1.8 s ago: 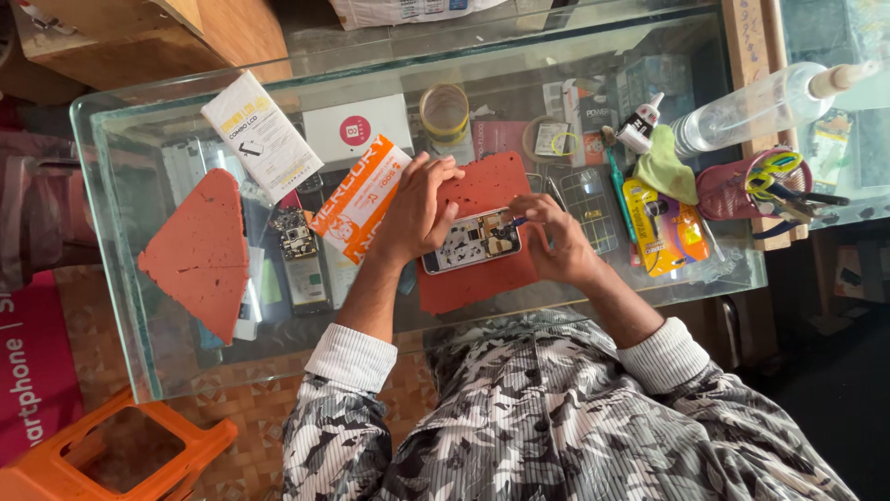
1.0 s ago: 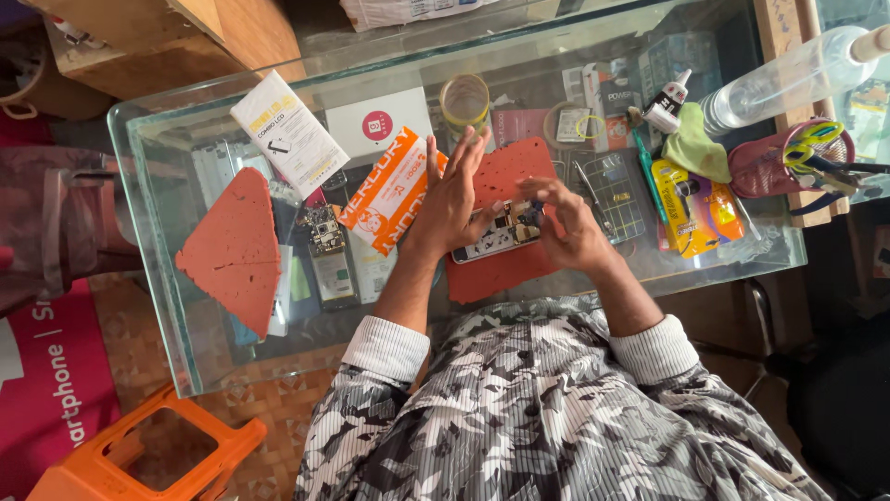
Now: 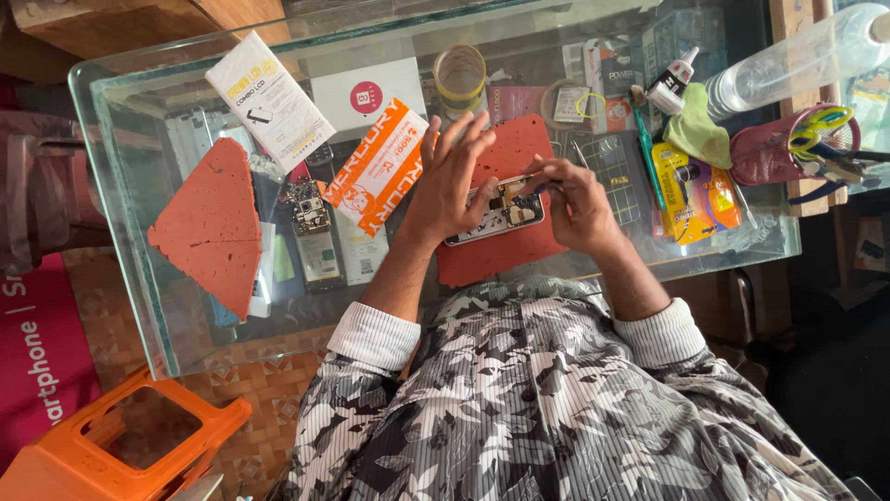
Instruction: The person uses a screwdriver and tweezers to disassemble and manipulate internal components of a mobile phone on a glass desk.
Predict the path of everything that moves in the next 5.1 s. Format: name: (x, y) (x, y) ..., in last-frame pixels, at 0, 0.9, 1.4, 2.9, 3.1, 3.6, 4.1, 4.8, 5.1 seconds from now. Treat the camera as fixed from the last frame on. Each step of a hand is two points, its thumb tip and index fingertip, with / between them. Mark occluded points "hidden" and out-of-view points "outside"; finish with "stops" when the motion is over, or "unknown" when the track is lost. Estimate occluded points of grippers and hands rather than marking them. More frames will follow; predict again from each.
opened white smartphone: (494, 210) (490, 205) (490, 202) (515, 226) stops
blue precision screwdriver: (542, 186) (563, 169) (559, 200) (555, 236) (554, 232) (556, 237) (585, 176) (584, 170) (579, 181)
left hand: (497, 179)/(488, 137) (521, 211)/(512, 192) (493, 194)/(500, 176) (535, 203)/(527, 185) (535, 203)/(531, 183) (537, 199)/(540, 163) (544, 200)/(538, 159) (516, 195)/(517, 177) (528, 205)/(527, 168)
right hand: (548, 191)/(550, 166) (556, 181)/(592, 135) (545, 206)/(558, 187) (548, 224)/(551, 229) (543, 228)/(545, 227) (544, 220)/(554, 224) (564, 187)/(617, 151) (561, 184)/(617, 142) (557, 190)/(608, 159)

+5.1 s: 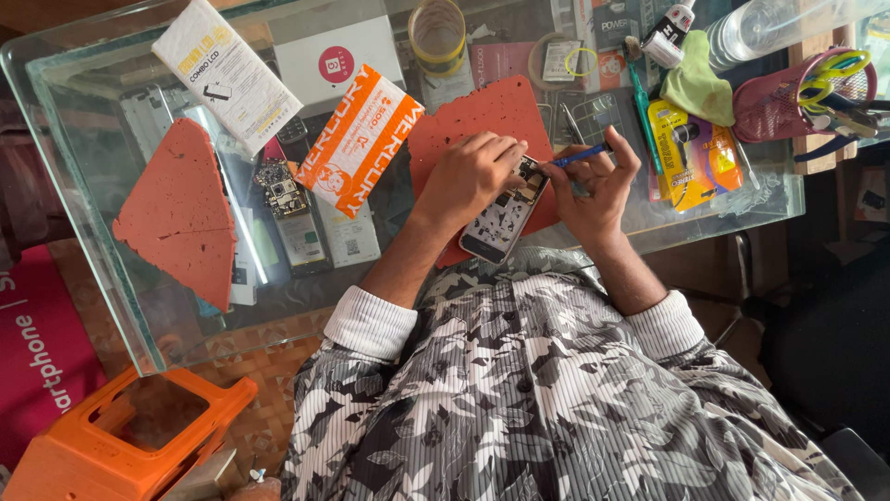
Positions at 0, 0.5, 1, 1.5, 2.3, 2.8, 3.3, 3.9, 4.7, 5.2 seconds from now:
blue precision screwdriver: (576, 157) (584, 151) (572, 140) (565, 142) (553, 147) (551, 150) (546, 143) (535, 147) (532, 163) (496, 206)
left hand: (522, 186)/(519, 145) (518, 174)/(512, 129) (536, 227)/(492, 159) (517, 222)/(512, 181) (517, 222)/(510, 182) (516, 223)/(511, 183) (516, 222)/(509, 183) (516, 223)/(505, 172) (515, 222)/(506, 169) (519, 206)/(506, 179)
right hand: (553, 167)/(608, 133) (558, 161)/(617, 129) (556, 153)/(609, 118) (549, 152)/(589, 136) (544, 154)/(572, 137) (543, 157)/(570, 140) (541, 154)/(571, 125) (530, 149)/(541, 122) (543, 177)/(537, 141) (527, 202)/(504, 179)

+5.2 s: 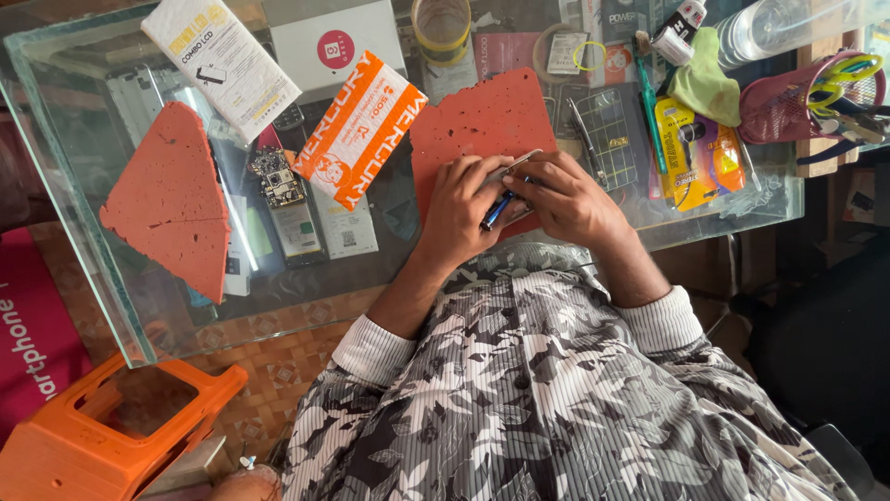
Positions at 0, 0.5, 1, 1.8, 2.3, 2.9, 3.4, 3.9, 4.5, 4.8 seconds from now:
blue precision screwdriver: (499, 206) (583, 136) (570, 142) (496, 156) (518, 64) (577, 140) (562, 143) (553, 150) (553, 141) (573, 137)
left hand: (522, 207)/(510, 178) (529, 229)/(512, 173) (530, 226)/(513, 176) (529, 219)/(512, 170) (521, 204)/(505, 171) (507, 189)/(504, 169) (505, 189)/(504, 168) (506, 187)/(505, 165) (505, 187)/(502, 167) (519, 170)/(515, 159)
right hand: (530, 203)/(508, 178) (563, 151)/(621, 115) (556, 152)/(597, 129) (529, 179)/(513, 159) (513, 104)/(528, 62) (565, 148)/(609, 115) (552, 153)/(588, 140) (547, 154)/(576, 145) (543, 151)/(574, 119) (560, 151)/(609, 115)

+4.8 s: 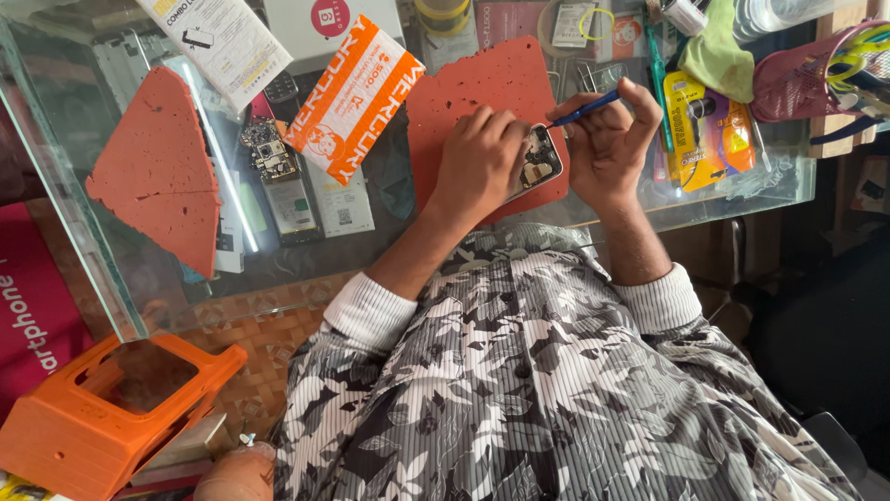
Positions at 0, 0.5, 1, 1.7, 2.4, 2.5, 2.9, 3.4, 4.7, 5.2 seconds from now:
blue precision screwdriver: (583, 110) (607, 118) (595, 120) (552, 125) (548, 120) (561, 109) (559, 112) (569, 106) (610, 121) (624, 109)
left hand: (524, 146)/(520, 134) (528, 122)/(527, 116) (509, 107)/(509, 105) (465, 130)/(472, 110) (531, 209)/(520, 147) (531, 206)/(521, 150) (526, 202)/(527, 146) (527, 199)/(528, 146) (549, 117)/(546, 120) (559, 126)/(549, 116)
right hand: (568, 126)/(623, 85) (592, 129)/(658, 93) (577, 136)/(642, 100) (536, 129)/(566, 114) (541, 133)/(568, 104) (548, 110)/(577, 80) (552, 120)/(578, 86) (545, 112)/(592, 77) (590, 136)/(660, 91) (602, 131)/(666, 71)

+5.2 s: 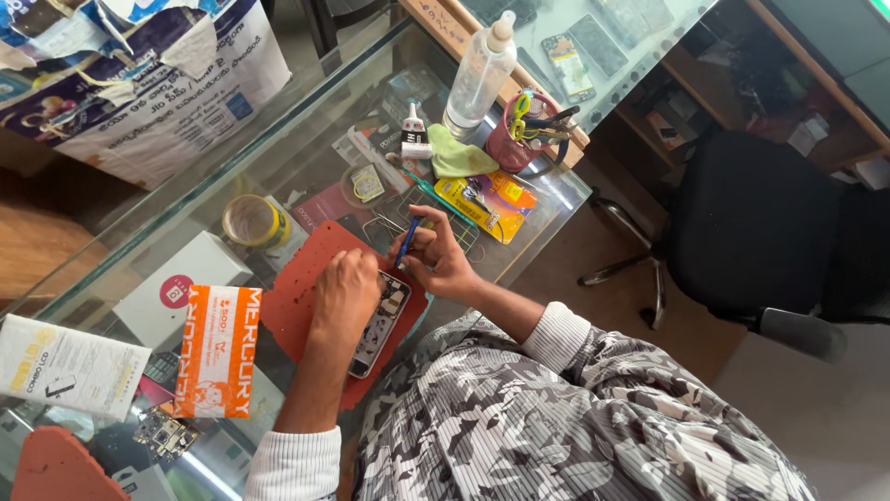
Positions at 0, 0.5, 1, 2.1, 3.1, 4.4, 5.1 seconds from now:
opened white smartphone: (373, 323) (378, 321) (377, 325) (371, 323) (370, 322) (354, 327) (350, 326)
blue precision screwdriver: (406, 242) (412, 243) (410, 245) (400, 245) (402, 245) (394, 266) (361, 303)
left hand: (376, 274)/(365, 273) (374, 261)/(371, 258) (376, 268)/(375, 272) (370, 272)/(367, 272) (366, 272)/(362, 274) (383, 350)/(341, 332) (377, 334)/(330, 311)
right hand: (405, 262)/(412, 207) (409, 260)/(419, 208) (409, 262)/(420, 210) (400, 260)/(409, 209) (399, 259)/(411, 212) (398, 273)/(410, 243) (366, 312)/(351, 284)

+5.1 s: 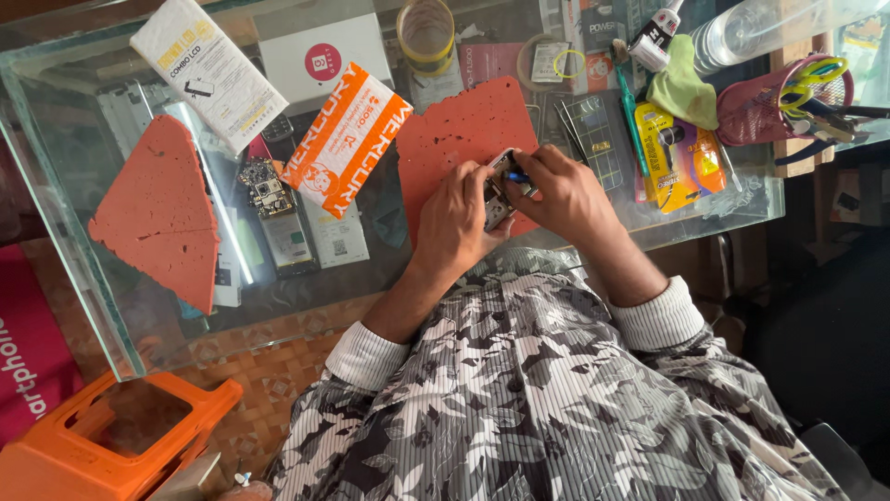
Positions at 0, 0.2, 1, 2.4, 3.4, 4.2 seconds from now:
opened white smartphone: (492, 195) (487, 199) (442, 185) (408, 193) (496, 247) (492, 249)
blue precision screwdriver: (519, 178) (502, 186) (496, 190) (561, 143) (570, 143) (570, 143)
left hand: (508, 217)/(486, 168) (511, 227)/(474, 167) (443, 213)/(441, 178) (426, 213)/(398, 161) (497, 234)/(487, 172) (491, 229)/(489, 177)
right hand: (511, 191)/(517, 155) (503, 193)/(506, 156) (504, 205)/(492, 173) (565, 160)/(564, 135) (512, 220)/(516, 187) (499, 228)/(509, 193)

